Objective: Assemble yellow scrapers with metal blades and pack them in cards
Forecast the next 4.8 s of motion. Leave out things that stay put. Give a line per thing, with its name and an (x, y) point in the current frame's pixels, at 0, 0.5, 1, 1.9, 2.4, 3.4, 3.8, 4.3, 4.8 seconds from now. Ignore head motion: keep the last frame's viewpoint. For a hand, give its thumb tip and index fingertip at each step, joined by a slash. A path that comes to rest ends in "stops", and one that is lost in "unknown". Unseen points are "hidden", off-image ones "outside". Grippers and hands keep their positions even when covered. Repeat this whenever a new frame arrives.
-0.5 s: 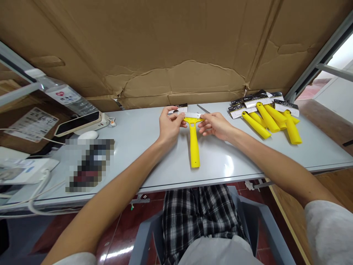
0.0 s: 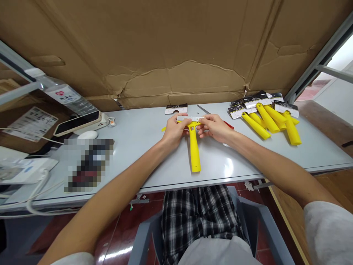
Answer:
yellow scraper clamp plate: (164, 129) (164, 129) (164, 129) (174, 127) (175, 123) (173, 125) (171, 127) (169, 113) (182, 105)
left hand: (192, 120)/(187, 115) (190, 120)/(181, 112) (186, 120)/(183, 112) (174, 123)/(173, 120) (174, 125)/(175, 123) (170, 129)/(173, 125) (165, 132)/(166, 125) (163, 114)/(167, 109) (170, 103)/(167, 99)

